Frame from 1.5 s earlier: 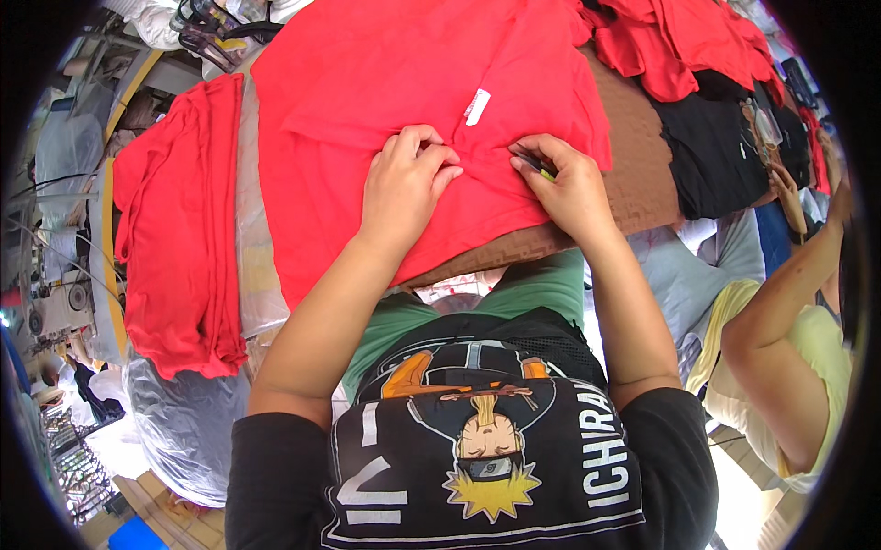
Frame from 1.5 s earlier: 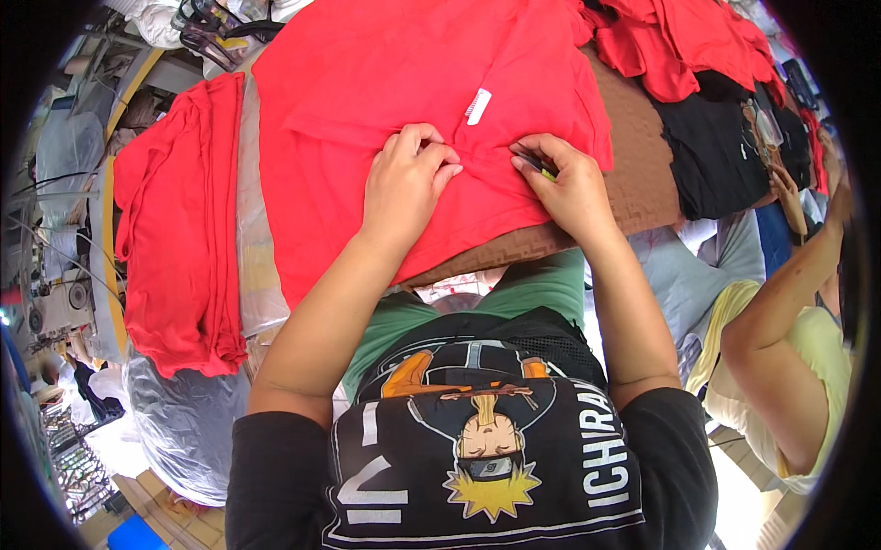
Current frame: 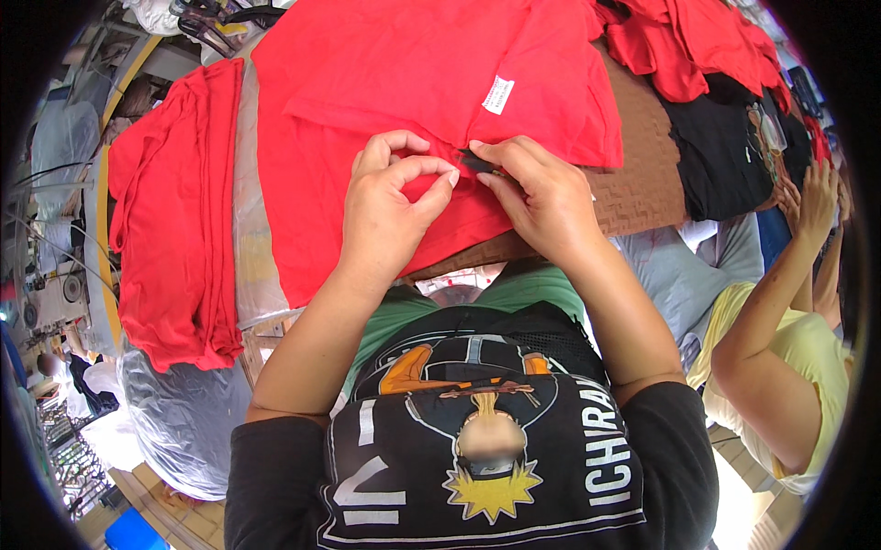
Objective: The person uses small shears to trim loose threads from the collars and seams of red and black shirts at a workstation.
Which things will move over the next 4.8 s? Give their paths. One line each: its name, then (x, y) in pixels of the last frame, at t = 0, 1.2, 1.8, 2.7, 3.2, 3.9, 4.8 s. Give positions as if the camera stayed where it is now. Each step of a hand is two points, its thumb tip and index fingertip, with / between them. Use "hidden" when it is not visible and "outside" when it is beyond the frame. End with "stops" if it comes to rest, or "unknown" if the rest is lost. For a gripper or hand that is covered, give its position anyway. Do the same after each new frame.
small thread snips with yellow-green handles: (482, 164) (526, 173) (499, 174) (700, 152) (597, 111) (593, 101) (540, 97)
red shirt with white tag and logo patch: (420, 117) (433, 113) (425, 114) (466, 133) (457, 100) (467, 99) (460, 104)
left hand: (450, 183)/(443, 172) (466, 189)/(457, 175) (474, 207)/(466, 194) (372, 49)/(376, 48) (523, 87)/(530, 61) (509, 58)/(503, 55) (514, 58)/(508, 54)
right hand: (490, 177)/(484, 151) (523, 188)/(525, 158) (505, 188)/(500, 161) (647, 143)/(638, 137) (566, 101)/(562, 108) (573, 95)/(582, 87) (534, 102)/(541, 90)

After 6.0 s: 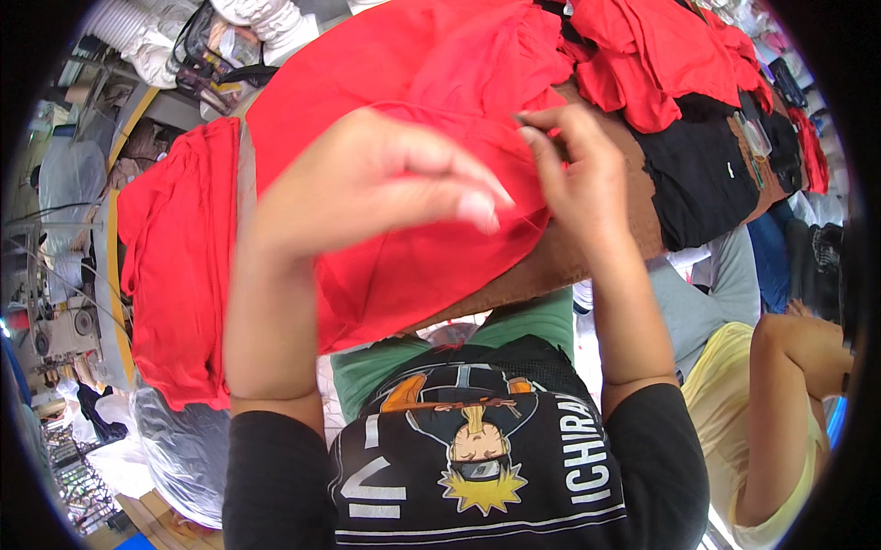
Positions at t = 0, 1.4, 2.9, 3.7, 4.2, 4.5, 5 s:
small thread snips with yellow-green handles: (545, 135) (484, 219) (413, 265) (386, 257) (374, 267) (367, 255) (414, 265)
red shirt with white tag and logo patch: (420, 172) (399, 203) (373, 211) (374, 209) (370, 211) (363, 213) (363, 227)
left hand: (467, 180)/(479, 177) (404, 263)/(408, 242) (322, 296)/(318, 272) (350, 277)/(347, 268) (345, 274)/(348, 265) (327, 334)/(331, 325) (343, 318)/(335, 298)
right hand: (524, 136)/(532, 120) (480, 223)/(460, 204) (401, 277)/(396, 258) (388, 266)/(382, 250) (380, 273)/(374, 261) (372, 261)/(365, 249) (400, 273)/(385, 240)

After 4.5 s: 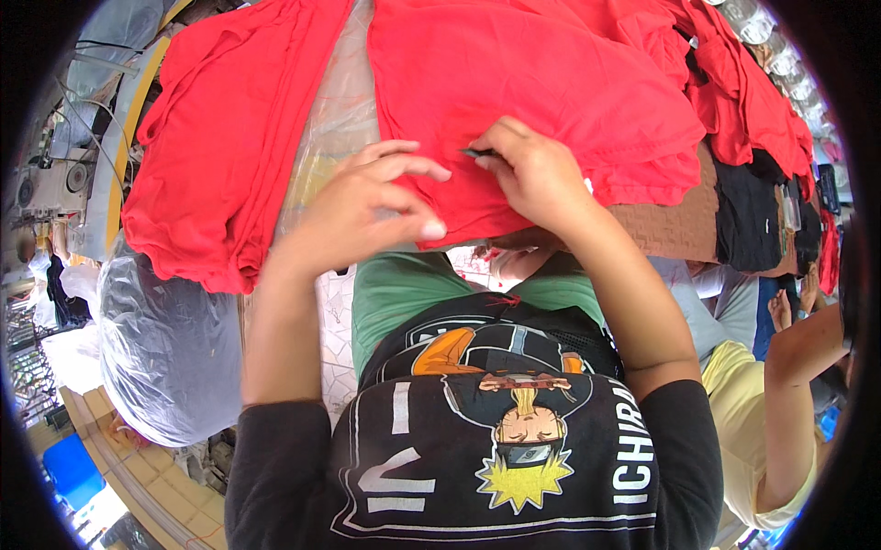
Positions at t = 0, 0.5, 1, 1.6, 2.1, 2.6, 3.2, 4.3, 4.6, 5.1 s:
small thread snips with yellow-green handles: (482, 154) (537, 177) (647, 133) (525, 151) (527, 159) (507, 171) (539, 140) (712, 78) (645, 77) (616, 118)
red shirt with white tag and logo patch: (509, 107) (513, 117) (529, 129) (538, 112) (541, 114) (534, 116) (539, 118) (458, 72) (456, 47) (430, 93)
left hand: (432, 211)/(425, 209) (427, 212)/(427, 187) (402, 152)/(409, 148) (480, 191)/(468, 172) (459, 176)/(456, 175) (456, 176)/(458, 173) (368, 244)/(366, 253) (320, 85)/(294, 65) (459, 210)/(441, 163) (278, 189)/(287, 169)
right hand: (485, 161)/(482, 146) (518, 181)/(518, 142) (600, 137)/(607, 134) (504, 163)/(512, 138) (511, 172)/(517, 148) (497, 181)/(503, 165) (528, 150)/(538, 131) (707, 67)/(702, 67) (624, 66)/(640, 69) (594, 112)/(596, 125)

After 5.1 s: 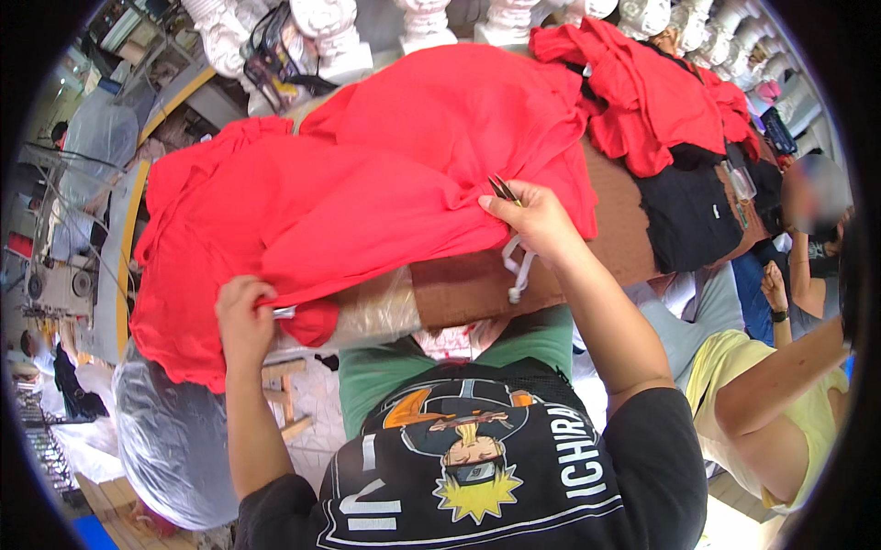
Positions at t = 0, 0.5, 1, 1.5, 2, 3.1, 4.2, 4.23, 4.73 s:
small thread snips with yellow-green handles: (507, 192) (534, 236) (534, 251) (549, 228) (536, 241) (523, 266) (527, 251) (528, 251) (538, 242)
red shirt with white tag and logo patch: (351, 220) (364, 227) (374, 223) (377, 223) (372, 224) (372, 230) (362, 227) stops
left hand: (259, 308)/(262, 292) (469, 278)/(485, 249) (486, 259)/(502, 245) (497, 241)/(497, 231) (482, 211)/(470, 225) (471, 298)/(467, 277) (479, 238)/(478, 226) (478, 238)/(476, 228) (486, 243)/(483, 242)
right hand: (485, 195)/(491, 204) (509, 246)/(501, 237) (507, 264)/(508, 263) (517, 238)/(519, 233) (529, 247)/(530, 234) (519, 272)/(506, 246) (501, 252)/(503, 240) (502, 252)/(504, 241) (528, 254)/(532, 236)

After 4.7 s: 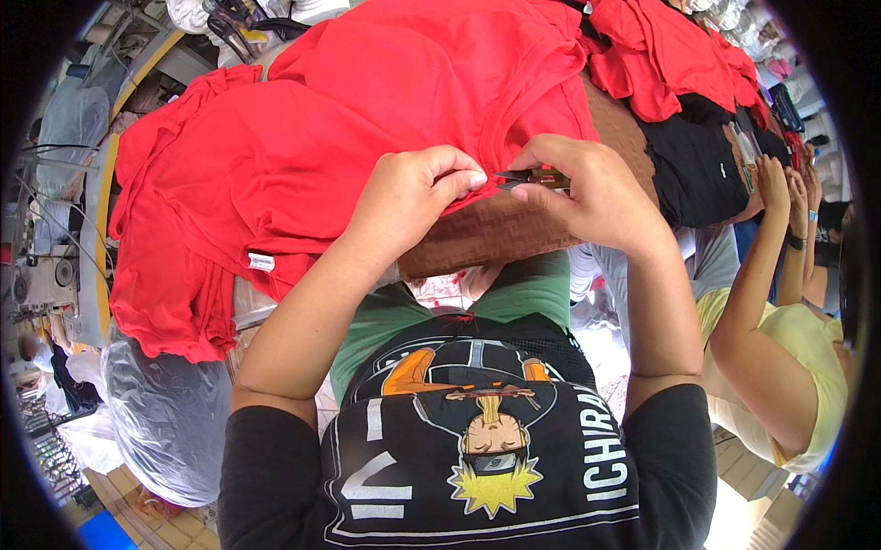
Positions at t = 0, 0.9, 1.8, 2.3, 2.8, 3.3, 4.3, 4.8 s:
small thread snips with yellow-green handles: (534, 177) (519, 189) (515, 197) (486, 231) (474, 238) (510, 209) (567, 150) (662, 143)
left hand: (473, 179)/(470, 178) (486, 216)/(470, 218) (448, 221)/(441, 207) (439, 254)/(439, 243) (447, 258)/(445, 249) (435, 215)/(440, 219) (408, 271)/(417, 263) (424, 300)/(437, 290)
right hand: (522, 191)/(526, 170) (517, 199)/(518, 180) (504, 207)/(506, 184) (489, 243)/(480, 220) (483, 247)/(474, 228) (485, 214)/(475, 173) (564, 158)/(567, 133) (659, 143)/(653, 120)

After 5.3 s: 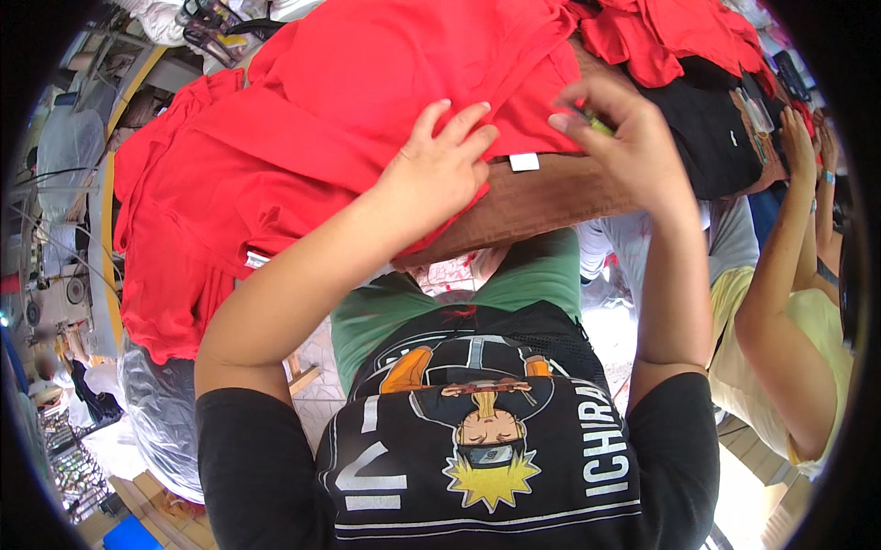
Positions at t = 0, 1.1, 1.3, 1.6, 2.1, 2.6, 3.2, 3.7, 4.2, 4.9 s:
small thread snips with yellow-green handles: (591, 118) (539, 129) (539, 134) (527, 152) (562, 132) (555, 126) (551, 121) (504, 145) (500, 153) (531, 141)
red shirt with white tag and logo patch: (330, 158) (328, 147) (330, 149) (331, 147) (322, 144) (355, 130) (328, 134) (310, 146) stops
left hand: (465, 179)/(485, 165) (460, 179)/(458, 155) (457, 168)/(462, 162) (456, 164)/(461, 160) (454, 261)/(445, 251) (468, 199)/(477, 167) (445, 155)/(446, 122) (445, 168)/(443, 126) (456, 172)/(445, 133) (434, 167)/(449, 158)
right hand: (556, 120)/(562, 101) (498, 141)/(491, 153) (497, 147)/(494, 155) (505, 165)/(520, 145) (548, 143)/(565, 125) (549, 141)/(567, 101) (533, 141)/(540, 102) (488, 169)/(489, 127) (475, 160)/(468, 127) (502, 157)/(509, 124)

